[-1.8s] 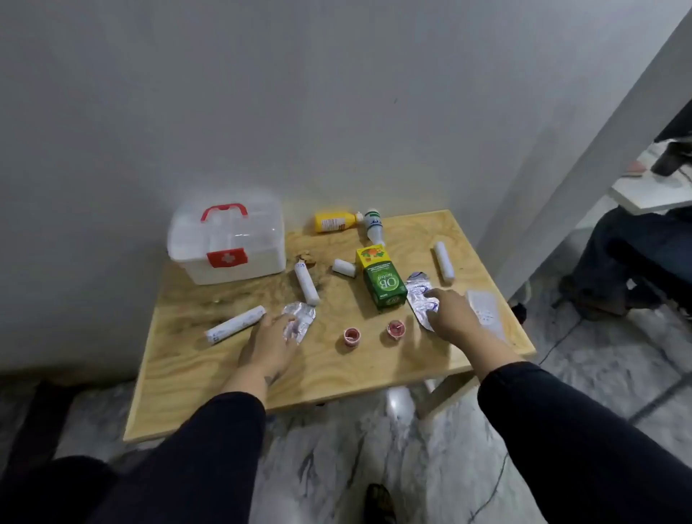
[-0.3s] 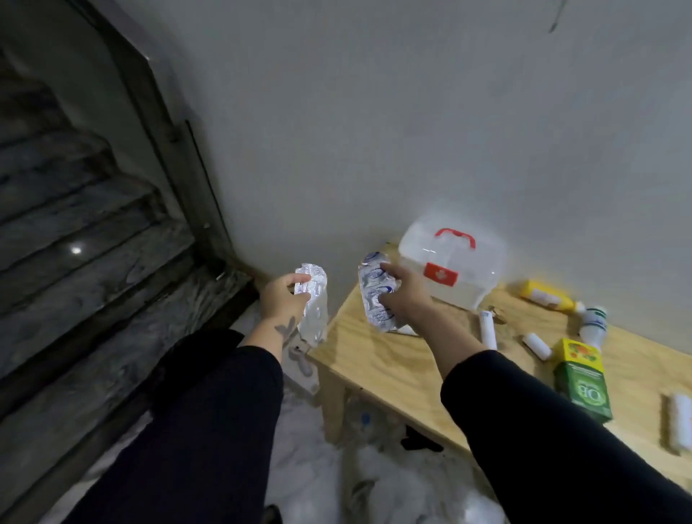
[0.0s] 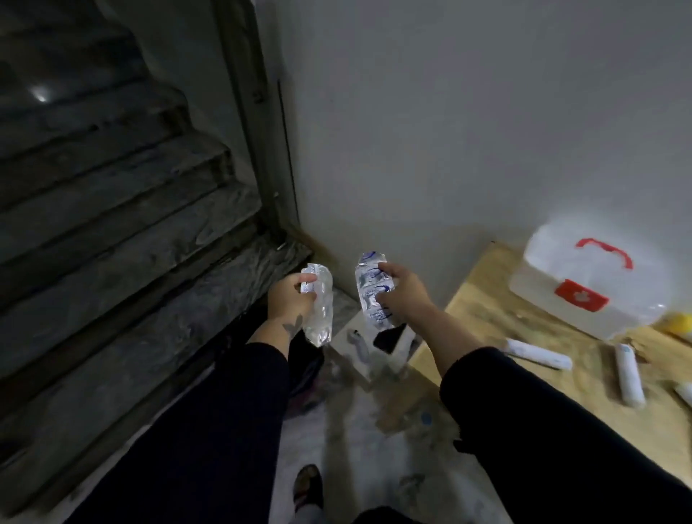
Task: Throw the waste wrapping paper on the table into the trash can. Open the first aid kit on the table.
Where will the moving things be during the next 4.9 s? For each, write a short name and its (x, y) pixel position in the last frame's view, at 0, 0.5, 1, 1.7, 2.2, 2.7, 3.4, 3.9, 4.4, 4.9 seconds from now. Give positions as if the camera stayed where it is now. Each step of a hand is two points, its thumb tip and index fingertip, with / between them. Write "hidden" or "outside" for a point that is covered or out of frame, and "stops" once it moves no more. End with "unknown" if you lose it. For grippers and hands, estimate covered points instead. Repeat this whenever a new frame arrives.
crumpled silvery wrapper: (318, 304) (262, 333) (258, 340) hidden hidden hidden hidden hidden hidden hidden
crumpled wrapper with blue print: (374, 290) (290, 320) hidden hidden hidden hidden hidden hidden hidden hidden
left hand: (313, 294)/(318, 279) (256, 328)/(258, 318) (262, 335)/(261, 325) (389, 251)/(396, 234) (548, 276)/(579, 252) (548, 278)/(591, 239) (551, 280)/(595, 246) (546, 280)/(592, 248) (542, 281)/(585, 249) (568, 263)/(603, 228)
right hand: (385, 297)/(378, 266) (296, 324)/(294, 306) (292, 337)/(290, 321) (431, 267)/(434, 242) (599, 306)/(615, 270) (573, 307)/(598, 262) (601, 300)/(597, 279) (578, 317)/(602, 271) (586, 314)/(591, 286) (608, 278)/(619, 247)

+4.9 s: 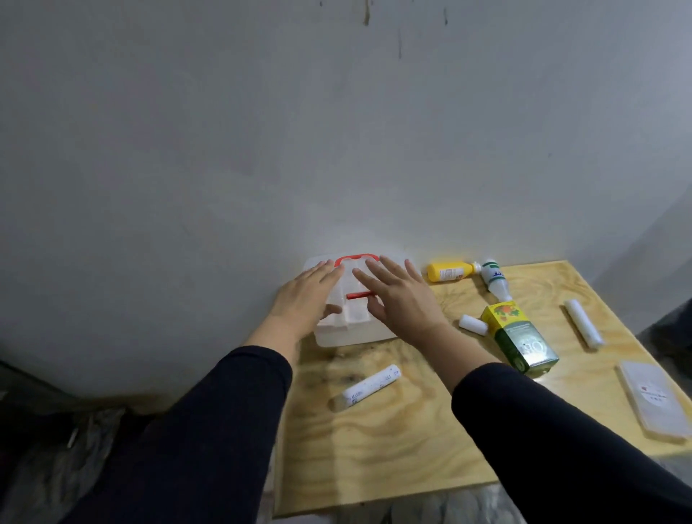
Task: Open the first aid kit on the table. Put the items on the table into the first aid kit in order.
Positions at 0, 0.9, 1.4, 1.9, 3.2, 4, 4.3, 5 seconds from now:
green and yellow medicine box: (519, 338) (519, 338) (519, 338) (516, 335) (393, 295) (371, 304) stops
left hand: (337, 299)/(339, 255) (323, 232)/(329, 187) (394, 265)/(396, 231) (458, 335)/(452, 301) (362, 322)/(328, 295) (365, 319)/(331, 292) (432, 301)/(420, 280) (626, 409)/(599, 386)
right hand: (368, 296)/(358, 266) (387, 313)/(410, 284) (425, 307)/(440, 288) (528, 354)/(541, 336) (411, 290)/(403, 267) (382, 303)/(373, 286) (451, 294)/(445, 279) (663, 419)/(682, 413)

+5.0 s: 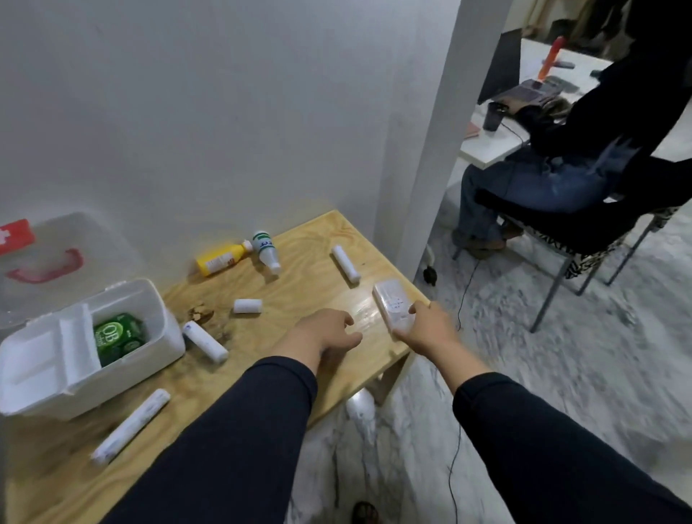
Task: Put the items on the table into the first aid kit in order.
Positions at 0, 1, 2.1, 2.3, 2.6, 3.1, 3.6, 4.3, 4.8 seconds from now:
flat clear plastic packet: (394, 305) (277, 253) (115, 326) (113, 331) (106, 326) stops
white bottle with green label: (266, 251) (266, 251) (266, 251) (266, 251) (266, 251) (266, 251) (266, 248) (217, 240) (120, 285)
left hand: (360, 333)/(351, 318) (241, 304)/(232, 289) (101, 361)/(54, 333) (98, 361)/(54, 333) (101, 356)/(58, 333) (207, 274)/(200, 258) (242, 282)/(232, 271) (174, 288)/(162, 262) (124, 346)/(94, 315)
right hand: (394, 325)/(411, 311) (277, 249)/(280, 233) (134, 324)/(116, 311) (121, 329)/(104, 315) (121, 310)/(105, 300) (247, 258)/(249, 252) (271, 261)/(272, 244) (207, 218)/(205, 208) (107, 267)/(102, 251)

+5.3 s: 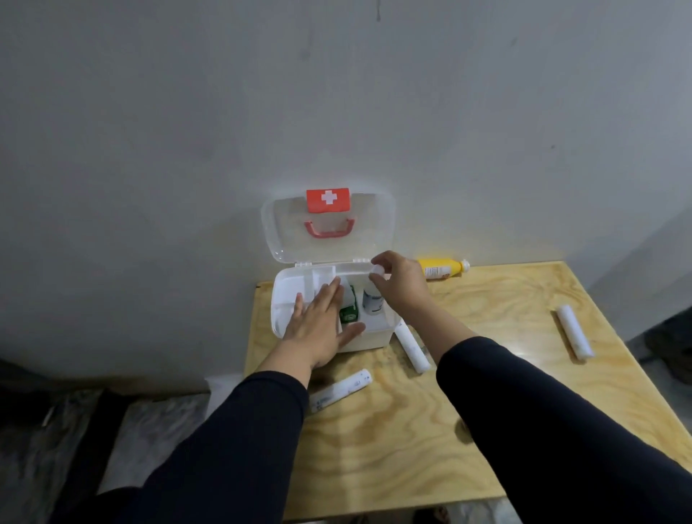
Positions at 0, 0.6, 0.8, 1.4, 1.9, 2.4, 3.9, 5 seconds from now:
yellow bottle with white cap: (441, 268) (441, 268) (436, 267) (441, 269) (406, 263) (375, 300) stops
long white bandage roll: (339, 390) (339, 390) (339, 390) (339, 390) (339, 390) (339, 390) (339, 390) (315, 321)
long white bandage roll: (412, 347) (412, 347) (412, 347) (412, 347) (412, 347) (412, 347) (400, 357) (332, 312)
left hand: (362, 320)/(341, 280) (357, 317)/(335, 276) (355, 319)/(334, 279) (355, 319)/(334, 278) (358, 319)/(334, 280) (361, 319)/(336, 281) (322, 325)/(301, 291) (274, 377)/(261, 328)
right hand: (374, 272)/(375, 260) (457, 271)/(452, 262) (466, 276)/(451, 261) (455, 260)/(450, 246) (413, 239)/(418, 224) (378, 295)/(373, 279) (406, 373)/(406, 346) (319, 332)/(327, 317)

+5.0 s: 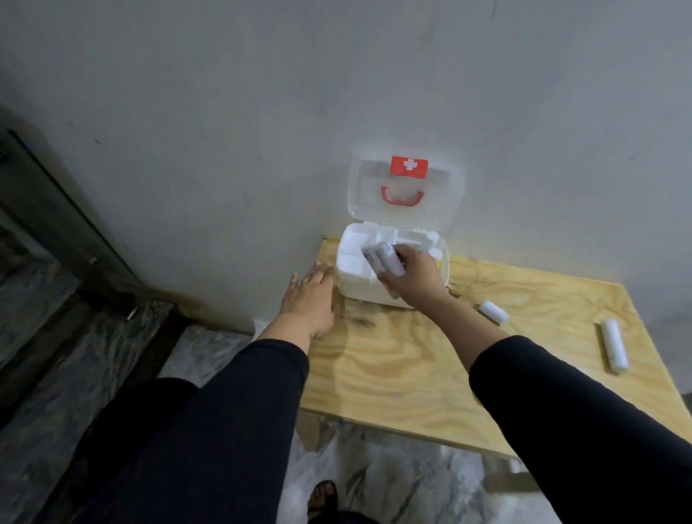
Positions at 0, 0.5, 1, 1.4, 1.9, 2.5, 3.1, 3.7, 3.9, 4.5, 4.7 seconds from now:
long white bandage roll: (375, 263) (398, 246) (404, 247) (402, 254) (399, 264) stops
long white bandage roll: (390, 259) (408, 251) (411, 252) (414, 268) stops
long white bandage roll: (614, 345) (614, 345) (614, 345) (614, 345) (614, 345) (593, 322) (503, 300) (469, 212) (403, 254) (382, 252) (383, 256)
short white bandage roll: (493, 312) (493, 312) (493, 312) (493, 312) (493, 312) (493, 312) (492, 312) (452, 228) (395, 233) (357, 262) (357, 262)
left hand: (332, 299)/(329, 259) (376, 277)/(369, 249) (378, 269)/(371, 245) (431, 241)/(436, 236) (532, 295)/(536, 292) (510, 303)/(504, 301) (482, 299)/(476, 300) (423, 243)/(423, 234) (379, 254)/(368, 226) (357, 270)/(342, 240) (361, 267)/(347, 234)
right hand: (378, 268)/(386, 261) (396, 246)/(403, 247) (404, 249)/(402, 227) (475, 239)/(462, 230) (607, 323)/(593, 314) (590, 323)/(578, 320) (494, 304)/(499, 310) (456, 229)/(455, 225) (395, 237)/(399, 231) (377, 243)/(376, 228) (387, 244)/(387, 229)

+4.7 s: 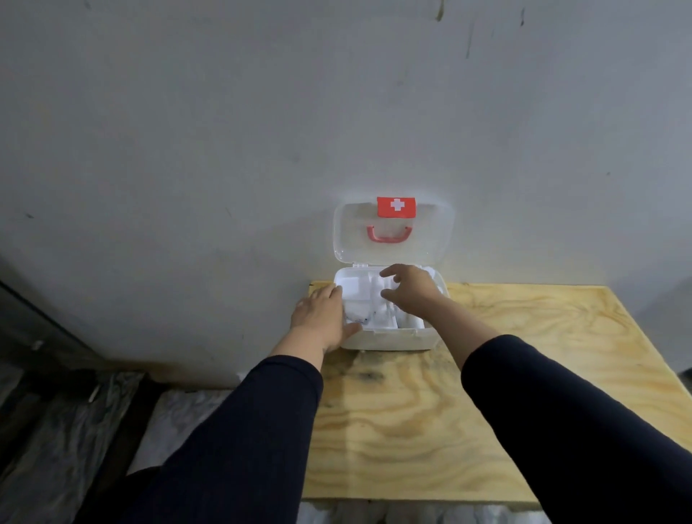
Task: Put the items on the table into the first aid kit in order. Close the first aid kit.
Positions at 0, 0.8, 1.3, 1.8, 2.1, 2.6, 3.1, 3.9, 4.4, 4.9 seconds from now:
small red tape roll: (523, 428) (523, 428) (523, 428) (521, 424) (478, 368) (374, 283) (347, 287) stops
wider red tape roll: hidden hidden (570, 426) (529, 418) (492, 361) (382, 273) (355, 268) (361, 285) (361, 290) (361, 291)
left hand: (362, 319)/(340, 283) (501, 428)/(483, 402) (502, 452)/(487, 422) (485, 436)/(470, 406) (447, 393)/(433, 363) (367, 313)/(337, 271) (377, 320)/(338, 269) (376, 320)/(333, 269) (378, 325)/(336, 269) (356, 211)/(337, 191)
right hand: (385, 290)/(381, 272) (567, 420)/(555, 400) (559, 431)/(556, 411) (513, 429)/(514, 407) (474, 375)/(480, 348) (369, 286)/(375, 264) (345, 280)/(347, 262) (355, 288)/(357, 276) (355, 295)/(359, 271) (418, 226)/(439, 196)

